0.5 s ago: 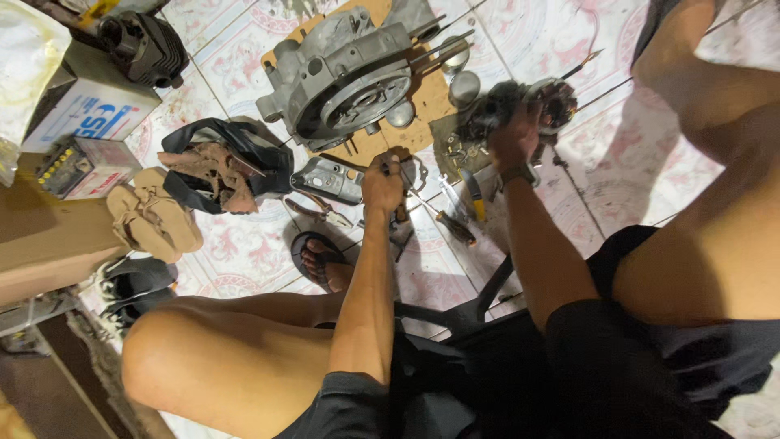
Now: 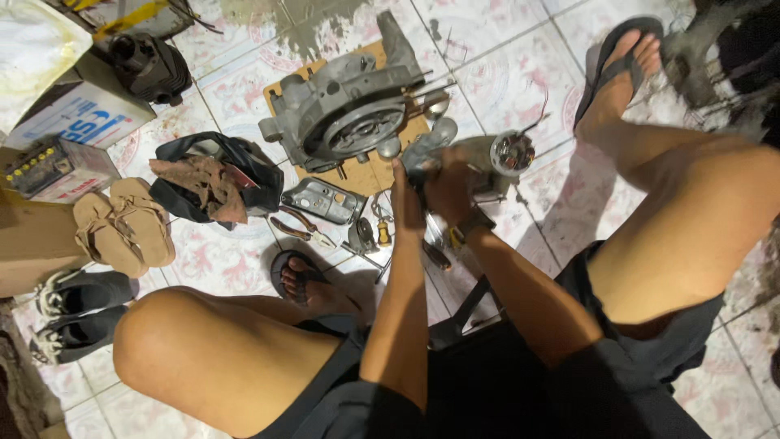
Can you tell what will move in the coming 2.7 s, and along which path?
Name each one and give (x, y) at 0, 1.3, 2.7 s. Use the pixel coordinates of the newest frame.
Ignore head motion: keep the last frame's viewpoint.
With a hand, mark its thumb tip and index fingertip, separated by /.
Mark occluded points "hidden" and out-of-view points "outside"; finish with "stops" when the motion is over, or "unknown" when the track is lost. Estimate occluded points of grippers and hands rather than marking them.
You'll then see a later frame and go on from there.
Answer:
grey metal carburetor: (424, 155) (378, 205) (381, 208)
left hand: (396, 147)/(420, 158) (339, 205)/(367, 197) (353, 210)/(367, 203)
right hand: (434, 161)/(438, 156) (416, 173)/(414, 177) (412, 185)/(406, 188)

